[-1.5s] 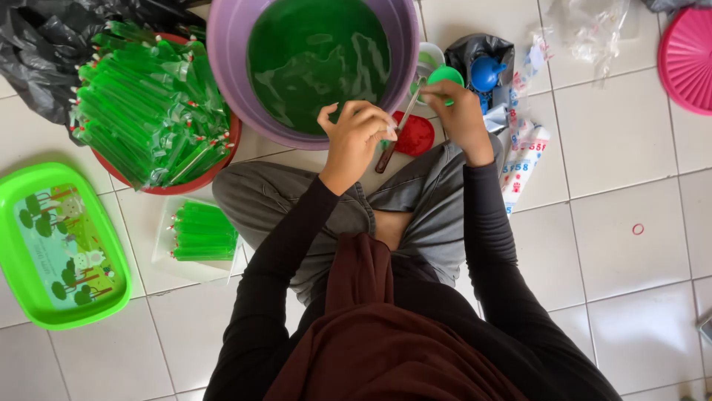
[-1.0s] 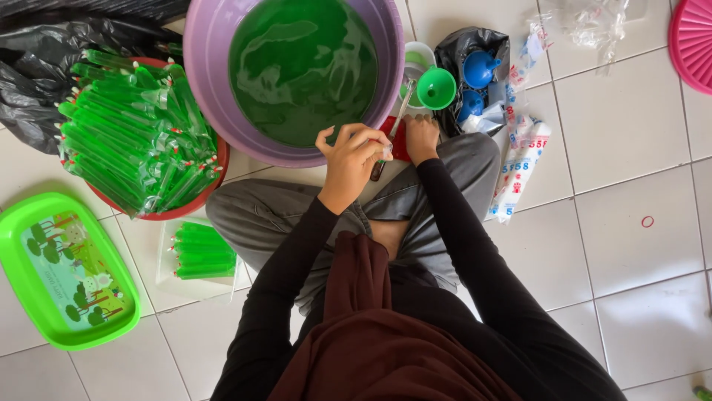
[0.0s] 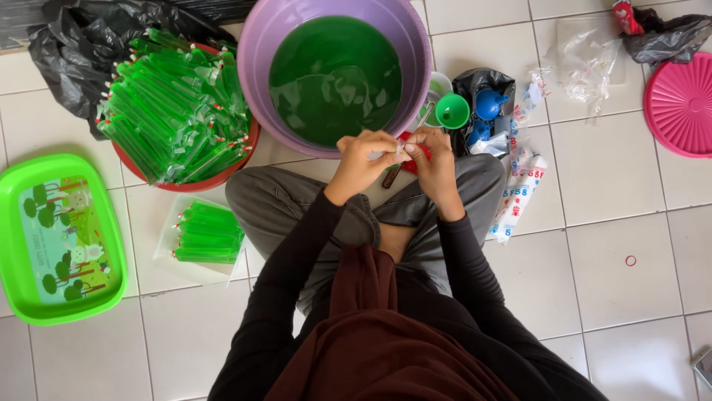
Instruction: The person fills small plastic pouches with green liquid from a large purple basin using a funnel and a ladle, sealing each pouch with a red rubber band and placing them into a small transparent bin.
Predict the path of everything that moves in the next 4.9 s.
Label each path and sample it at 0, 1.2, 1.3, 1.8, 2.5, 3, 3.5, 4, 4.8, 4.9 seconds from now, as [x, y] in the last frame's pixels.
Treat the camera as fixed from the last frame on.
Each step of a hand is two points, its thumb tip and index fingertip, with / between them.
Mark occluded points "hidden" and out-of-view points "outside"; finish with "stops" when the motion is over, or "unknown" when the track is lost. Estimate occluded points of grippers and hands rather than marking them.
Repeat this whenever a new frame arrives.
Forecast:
slim clear plastic pouch: [399, 150] [451, 187] [433, 162] [419, 234] [361, 128] [373, 141] [365, 144] [367, 161] [369, 154] [370, 165]
red rubber band: [403, 145] [508, 127] [494, 151] [466, 170] [398, 154] [367, 147] [356, 138] [370, 145] [369, 149] [369, 143]
left hand: [406, 154]/[399, 159] [480, 134]/[473, 150] [487, 121]/[482, 134] [473, 188]/[466, 193] [406, 136]/[402, 133] [374, 126]/[374, 127] [345, 122]/[357, 130] [372, 130]/[378, 135] [375, 160]/[381, 139] [380, 149]/[381, 140]
right hand: [406, 144]/[407, 143] [550, 121]/[542, 129] [571, 185]/[540, 202] [495, 128]/[475, 144] [361, 174]/[385, 139] [365, 163]/[365, 168] [401, 157]/[383, 166] [369, 149]/[360, 147] [366, 146]/[365, 144] [371, 141]/[365, 141]

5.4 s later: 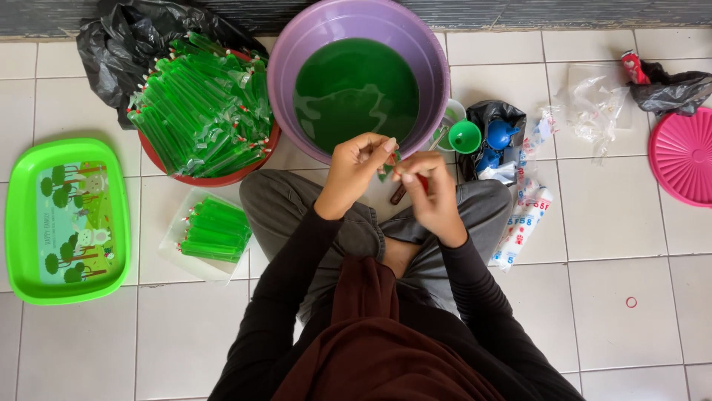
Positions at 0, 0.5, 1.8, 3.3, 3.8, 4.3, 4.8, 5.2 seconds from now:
slim clear plastic pouch: [387, 166] [396, 133] [316, 181] hidden hidden hidden hidden hidden
slim clear plastic pouch: hidden hidden hidden hidden hidden [508, 169] [513, 142] [408, 167]
red rubber band: [395, 160] [425, 132] [309, 163] hidden hidden hidden hidden hidden
left hand: [392, 143]/[397, 145] [417, 157]/[428, 155] [291, 177]/[279, 159] [315, 177]/[317, 165] [446, 194]/[450, 182] [457, 183]/[458, 174] [465, 160]/[475, 156] [420, 145]/[426, 145]
right hand: [403, 174]/[405, 172] [422, 134]/[437, 111] [324, 204]/[318, 189] [395, 191]/[398, 177] [518, 181]/[522, 172] [514, 161]/[517, 164] [519, 150]/[511, 151] [407, 187]/[405, 180]

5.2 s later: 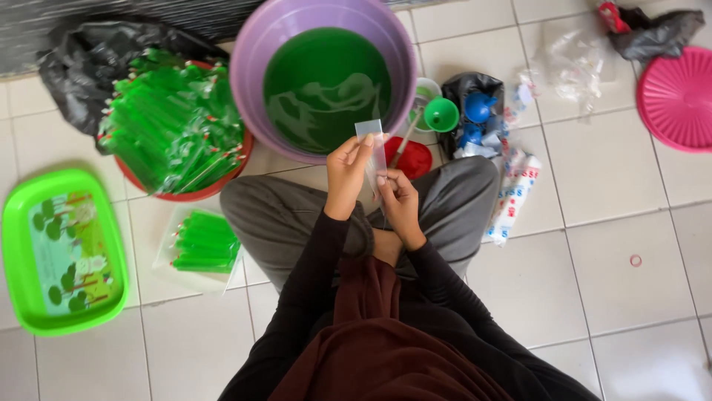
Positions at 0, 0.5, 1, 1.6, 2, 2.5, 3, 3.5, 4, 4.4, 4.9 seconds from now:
green plastic funnel: [441, 115] [441, 115] [440, 108] [385, 123] [380, 129] [379, 136] [390, 138] [390, 130] [368, 153] [340, 171] [306, 160]
metal ladle with brown handle: [405, 139] [405, 139] [405, 139] [405, 139] [405, 139] [405, 139] [405, 139] [408, 137] [435, 135] [386, 84] [358, 110]
slim clear plastic pouch: [374, 159] [347, 165] [371, 129] [355, 154] [350, 160] [361, 170] [369, 170] [377, 171] [364, 196] [341, 208] [335, 179]
left hand: [377, 136]/[384, 135] [353, 137]/[349, 135] [383, 131]/[374, 116] [365, 156]/[357, 142] [355, 161]/[350, 148] [369, 161]/[369, 146] [381, 157]/[370, 124] [385, 150]/[368, 118] [365, 174]/[348, 144] [340, 192]/[323, 164] [308, 179]/[290, 156]
right hand: [381, 179]/[377, 171] [369, 181]/[365, 179] [443, 126]/[442, 125] [400, 143]/[405, 141] [393, 152]/[396, 149] [395, 150]/[393, 150] [423, 148]/[415, 137] [395, 168]/[400, 168] [422, 164]/[417, 161] [378, 114]/[391, 102] [367, 118]/[365, 124]

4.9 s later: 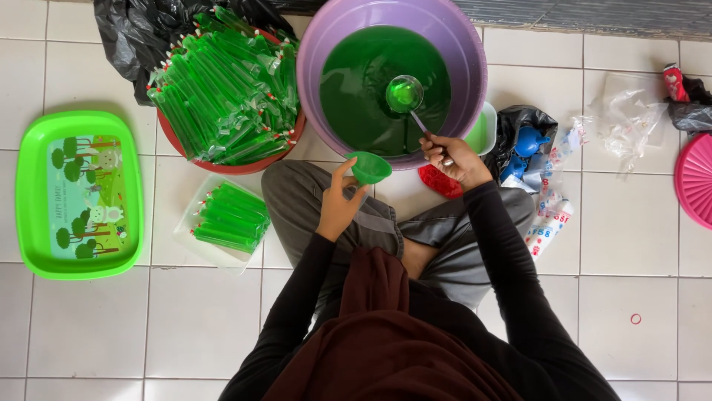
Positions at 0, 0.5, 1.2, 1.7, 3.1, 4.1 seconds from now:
green plastic funnel: [368, 168] [401, 120] [417, 98] [395, 91] [393, 96] [383, 90]
metal ladle with brown handle: [421, 125] [451, 119] [458, 126] [458, 114] [462, 118] [426, 135]
slim clear plastic pouch: [392, 193] [390, 163] [398, 152] [390, 151] [380, 157] [377, 152]
left hand: [365, 187]/[353, 161] [398, 140]/[388, 106] [409, 116]/[394, 84] [393, 113]/[372, 76] [390, 113]/[371, 81] [383, 109]/[362, 77]
right hand: [430, 136]/[426, 140] [467, 130]/[465, 144] [465, 191]/[467, 166] [447, 152]/[461, 132] [477, 170]/[461, 141] [430, 155]/[426, 148]

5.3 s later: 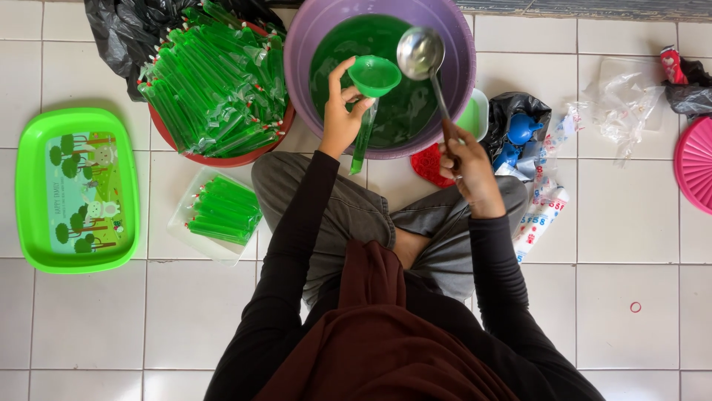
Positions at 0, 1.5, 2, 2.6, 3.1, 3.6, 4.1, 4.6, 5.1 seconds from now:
green plastic funnel: [374, 76] [426, 117] [497, 105] [487, 130] stops
metal ladle with brown handle: [441, 100] [444, 159] stops
slim clear plastic pouch: [364, 136] [413, 151] [408, 142] [414, 135] [407, 131] [419, 137] [427, 130] [390, 134] [379, 139]
left hand: [371, 96]/[352, 62] [419, 124]/[399, 85] [409, 121]/[386, 85] [414, 107]/[395, 77] [412, 86]/[399, 45] [420, 117]/[403, 74] [437, 108]/[418, 56] [418, 85]/[402, 36] [399, 98]/[388, 54]
right hand: [450, 142]/[447, 122] [442, 138]/[444, 128] [497, 120]/[504, 123] [416, 129]/[421, 115] [409, 120]/[412, 114] [452, 112]/[445, 104] [456, 118]/[453, 102] [387, 128]/[397, 138] [379, 137]/[378, 148]

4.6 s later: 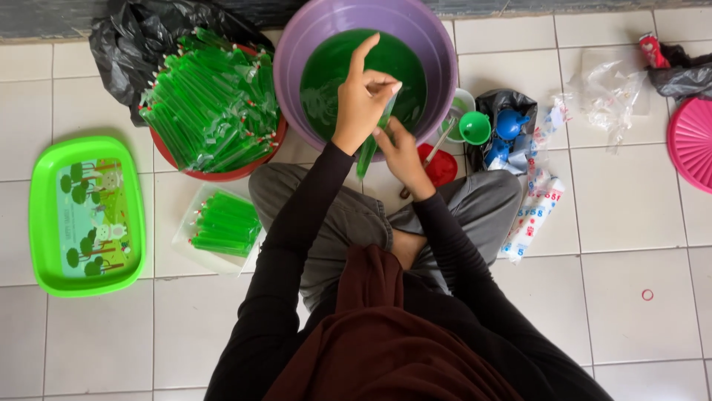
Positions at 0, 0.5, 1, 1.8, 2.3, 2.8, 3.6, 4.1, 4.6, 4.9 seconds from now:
slim clear plastic pouch: [375, 134] [369, 143] [389, 141] [409, 139] [441, 143] [432, 140] [406, 151] [413, 143] [483, 118] [402, 152]
red rubber band: hidden hidden hidden hidden hidden hidden [423, 141] [445, 115] [434, 136] [480, 104]
left hand: [397, 85]/[376, 40] [384, 102]/[370, 62] [398, 122]/[385, 72] [428, 125]/[427, 129] [449, 138]/[452, 142] [442, 138]/[444, 142] [413, 139]/[406, 149] [425, 116]/[421, 120] [505, 92]/[489, 109] [456, 95]/[448, 118]
right hand: [373, 129]/[384, 138] [368, 140]/[368, 151] [406, 131]/[400, 119] [415, 101]/[411, 112] [465, 161]/[458, 160] [440, 160]/[439, 161] [429, 145]/[430, 142] [487, 121]/[493, 131] [394, 176]/[383, 196] [524, 103]/[524, 119]

